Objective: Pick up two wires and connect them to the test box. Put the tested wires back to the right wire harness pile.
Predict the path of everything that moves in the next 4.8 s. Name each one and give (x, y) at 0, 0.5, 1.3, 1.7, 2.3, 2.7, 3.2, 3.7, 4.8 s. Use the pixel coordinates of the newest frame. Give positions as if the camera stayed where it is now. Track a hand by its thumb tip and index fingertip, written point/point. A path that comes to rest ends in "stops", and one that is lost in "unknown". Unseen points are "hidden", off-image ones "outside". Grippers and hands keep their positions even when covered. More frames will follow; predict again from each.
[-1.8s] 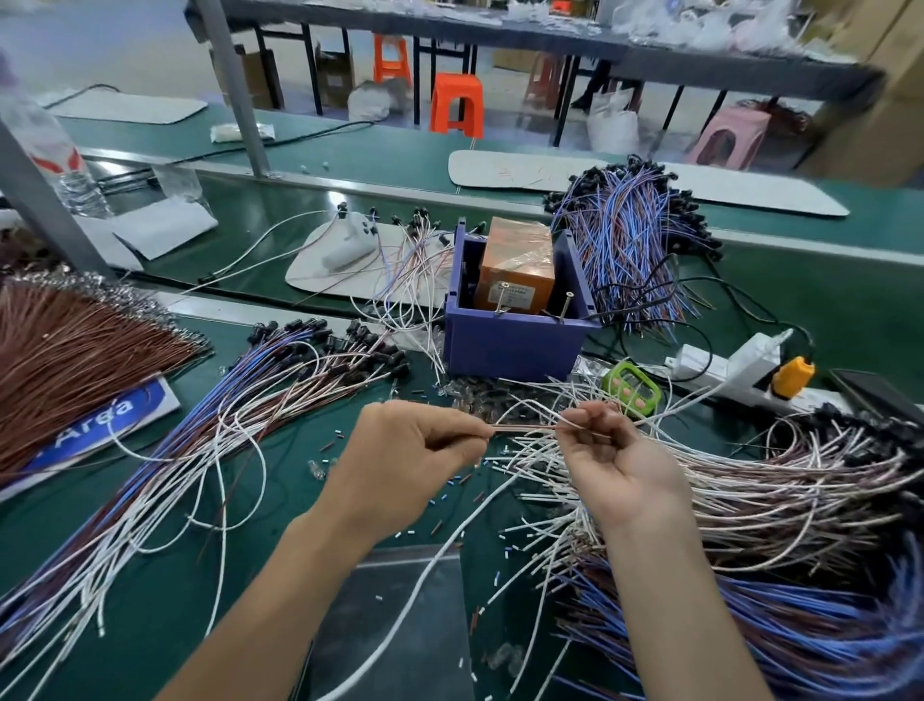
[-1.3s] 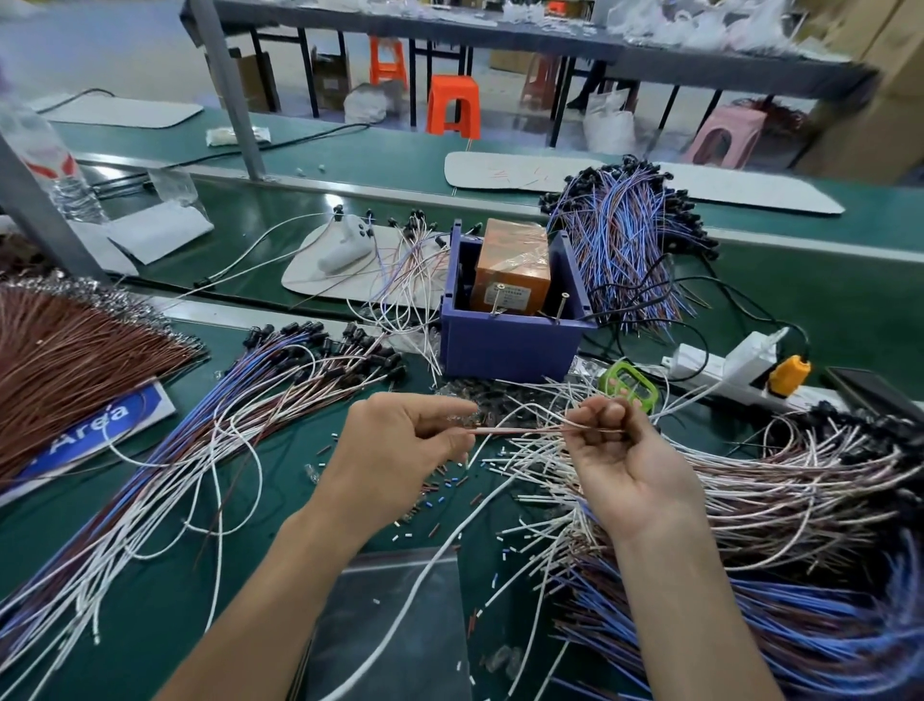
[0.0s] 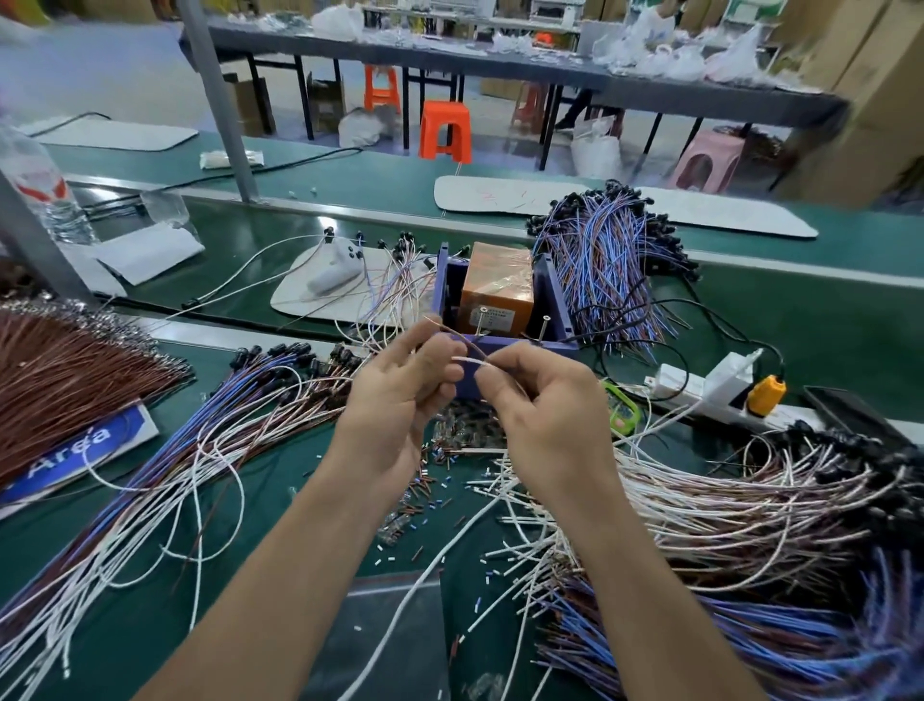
white and brown wire pair with black connector: (484, 364) (490, 367) (504, 433) (502, 448) (507, 438) (509, 438) (477, 443) (457, 443) (751, 455)
left hand: (449, 343)/(447, 326) (495, 371)/(500, 367) (442, 345)/(453, 350) (457, 342)/(464, 356) (450, 329)/(457, 340) (451, 330)/(457, 340) (354, 348)/(361, 355) (418, 434)/(392, 366) (682, 447)/(694, 453)
right hand: (481, 368)/(478, 383) (490, 369)/(479, 377) (568, 343)/(560, 369) (588, 338)/(583, 353) (583, 326)/(582, 343) (589, 330)/(593, 353) (534, 413)/(545, 440) (502, 414)/(499, 428) (812, 448)/(785, 454)

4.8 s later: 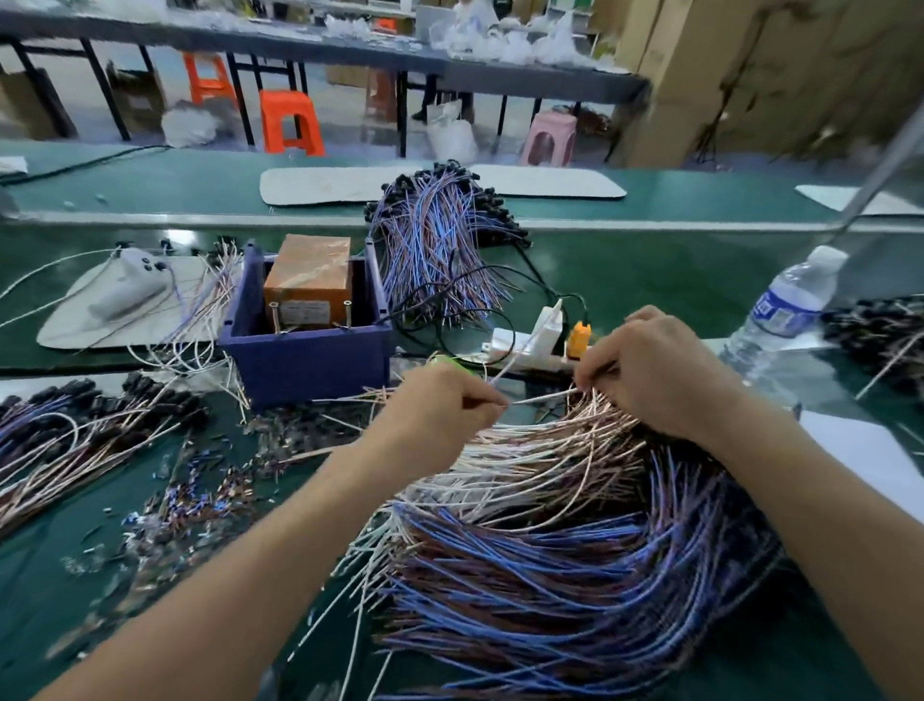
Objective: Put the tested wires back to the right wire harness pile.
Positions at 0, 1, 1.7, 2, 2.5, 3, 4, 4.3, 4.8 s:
white and brown wire pair with black connector: hidden hidden hidden hidden (97, 453) (202, 427) (255, 425) (262, 404) (291, 404)
left hand: (494, 404)/(506, 407) (419, 421)/(436, 412) (109, 464)/(129, 441) (64, 503)/(13, 455) (60, 505)/(45, 476) (161, 473)/(165, 449) (213, 432)/(221, 425) (152, 467)/(148, 453) (60, 447)/(78, 431)
right hand: (594, 380)/(571, 390) (443, 428)/(429, 437) (193, 469)/(162, 474) (179, 476)/(128, 417) (155, 405)/(125, 419) (249, 375)/(209, 401) (273, 433)/(253, 422) (312, 373)/(299, 357) (372, 379)/(360, 392)

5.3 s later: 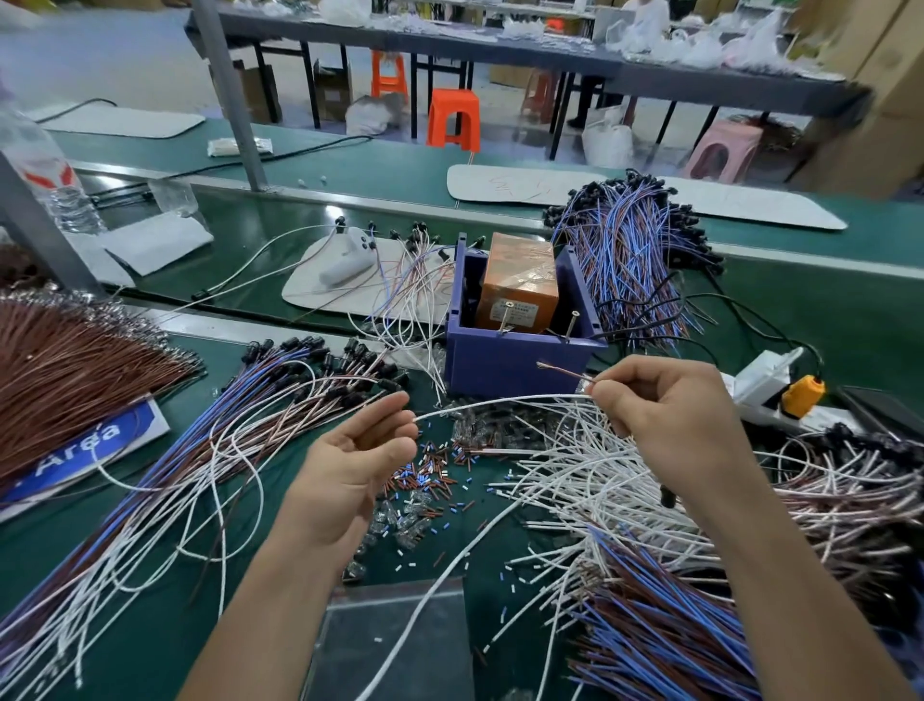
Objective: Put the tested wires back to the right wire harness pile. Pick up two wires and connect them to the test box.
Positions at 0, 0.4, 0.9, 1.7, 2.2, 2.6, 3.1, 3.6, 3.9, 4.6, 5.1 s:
white and brown wire pair with black connector: (534, 397) (531, 440) (499, 433) (520, 429) (557, 401) (559, 380) (559, 386) (573, 404) (566, 402) (688, 411) (784, 497)
left hand: (413, 454)/(407, 404) (437, 429)/(440, 410) (490, 382)/(488, 364) (482, 377)/(499, 371) (474, 350)/(484, 356) (464, 342)/(472, 338) (458, 336)/(464, 335) (466, 343)/(471, 346) (432, 352)/(426, 365) (635, 405)/(635, 402) (717, 495)/(728, 474)
right hand: (590, 386)/(586, 396) (579, 401)/(574, 412) (502, 390)/(486, 396) (581, 340)/(549, 360) (615, 344)/(611, 350) (614, 336)/(607, 344) (618, 336)/(609, 345) (616, 354)/(609, 364) (616, 388)/(610, 399) (738, 413)/(725, 415) (883, 488)/(841, 494)

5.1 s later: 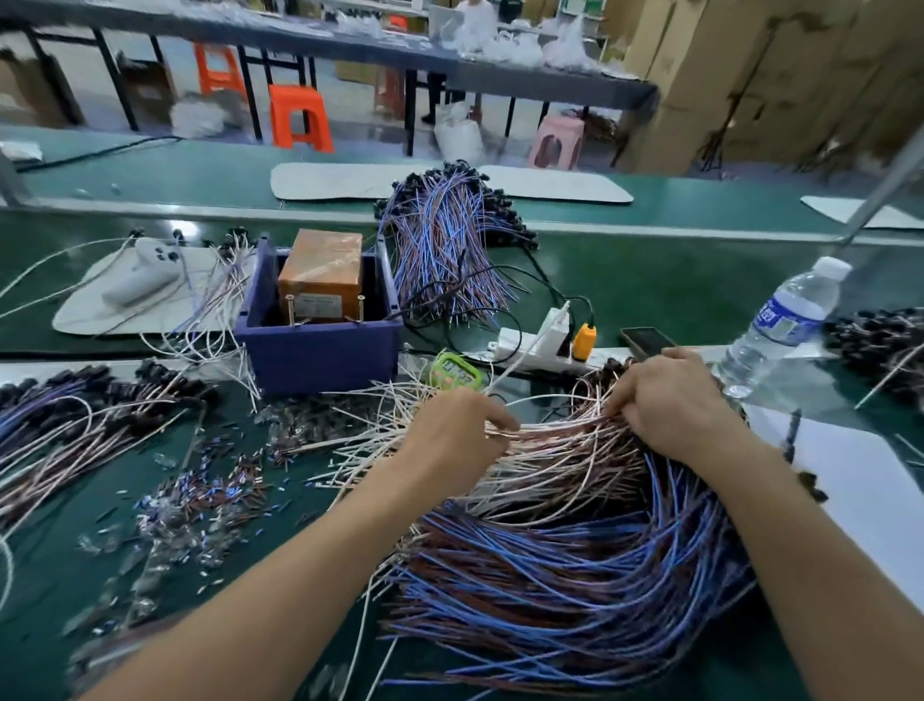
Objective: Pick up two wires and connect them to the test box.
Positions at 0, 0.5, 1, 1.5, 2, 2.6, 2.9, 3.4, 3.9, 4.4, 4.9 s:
white and brown wire pair with black connector: hidden hidden hidden hidden (61, 430) (179, 379) (261, 377) (321, 402) (373, 407) (374, 403) (372, 572)
left hand: (509, 437)/(517, 417) (467, 418)/(481, 409) (212, 413)/(197, 452) (81, 487)/(47, 449) (27, 485)/(39, 457) (155, 434)/(146, 393) (212, 424)/(207, 397) (258, 435)/(257, 424) (265, 469)/(274, 434) (193, 471)/(193, 452) (223, 462)/(219, 449)
right hand: (626, 402)/(599, 414) (499, 417)/(468, 423) (245, 425)/(206, 431) (169, 428)/(123, 408) (103, 386)/(102, 403) (259, 323)/(239, 324) (355, 331)/(331, 330) (381, 361)/(353, 364) (446, 371)/(422, 371) (502, 363)/(481, 357) (422, 379)/(393, 392)

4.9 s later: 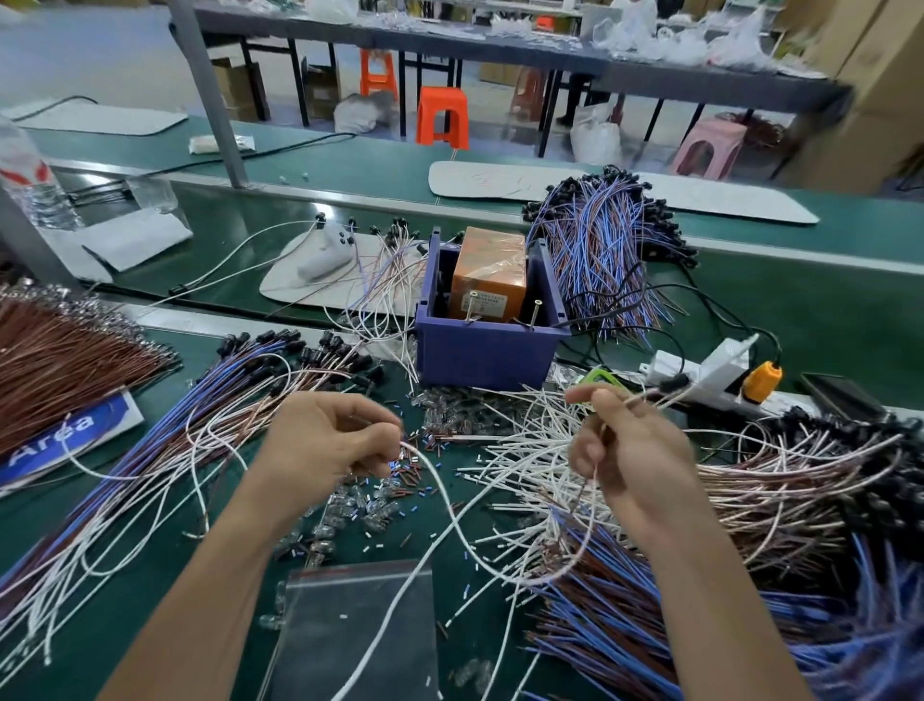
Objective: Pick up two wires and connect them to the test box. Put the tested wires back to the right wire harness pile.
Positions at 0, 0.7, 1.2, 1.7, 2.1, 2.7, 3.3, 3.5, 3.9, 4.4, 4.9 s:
white and brown wire pair with black connector: (527, 581) (523, 540) (525, 482) (538, 538) (538, 548) (475, 533) (499, 488) (505, 475) (516, 437) (524, 406) (521, 407)
left hand: (399, 439)/(399, 427) (457, 415)/(466, 404) (419, 389)/(453, 394) (456, 467)/(469, 473) (481, 440)/(492, 426) (450, 423)/(470, 428) (408, 410)/(421, 396) (433, 390)/(435, 381) (441, 343)/(442, 350) (431, 319)/(437, 325) (438, 318)/(441, 323)
right hand: (593, 395)/(562, 404) (506, 396)/(516, 404) (583, 379)/(583, 388) (640, 402)/(665, 407) (616, 429)/(640, 424) (601, 418)/(579, 369) (567, 368)/(550, 373) (581, 353)/(563, 353) (586, 353)/(571, 354) (591, 342)/(577, 346) (578, 329)/(574, 344)

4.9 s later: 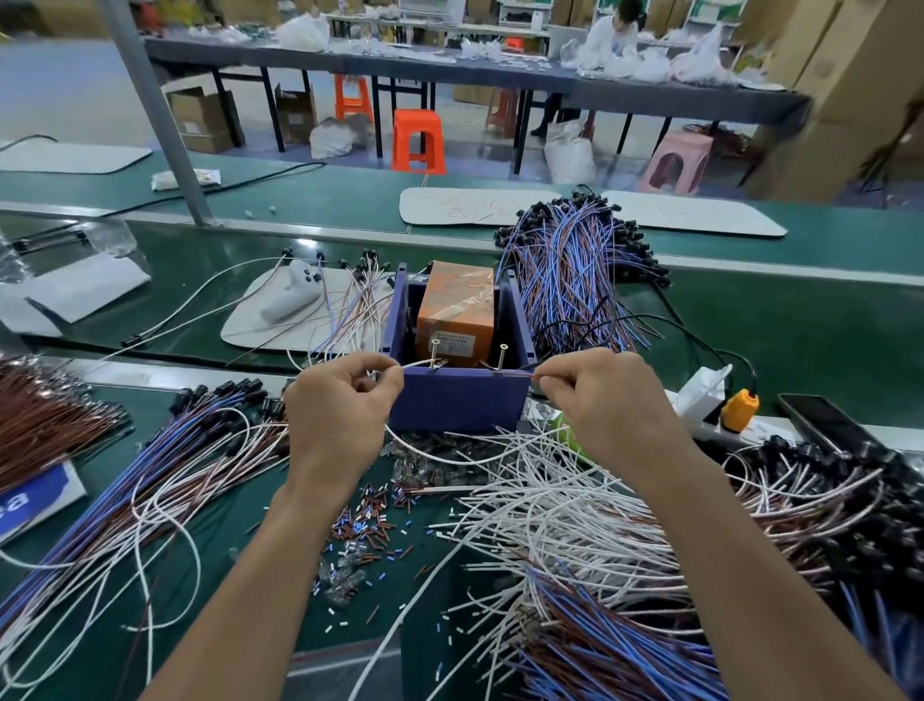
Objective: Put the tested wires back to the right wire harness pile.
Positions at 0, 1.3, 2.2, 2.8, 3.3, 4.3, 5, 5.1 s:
white and brown wire pair with black connector: (491, 460) (440, 496) (656, 452) (665, 508) hidden hidden hidden hidden
white and brown wire pair with black connector: hidden hidden hidden hidden hidden (245, 460) (254, 472) (285, 449)
left hand: (400, 368)/(402, 374) (280, 432)/(278, 434) (556, 466)/(570, 460) (576, 495)/(597, 493) (489, 480)/(518, 479) (203, 504)/(191, 461) (242, 502)/(190, 435) (289, 485)/(261, 409)
right hand: (546, 373)/(543, 388) (510, 489)/(507, 508) (783, 441)/(735, 454) (790, 559)/(720, 498) (534, 518)/(507, 479) (324, 450)/(289, 425) (342, 392)/(324, 393) (370, 401)/(354, 395)

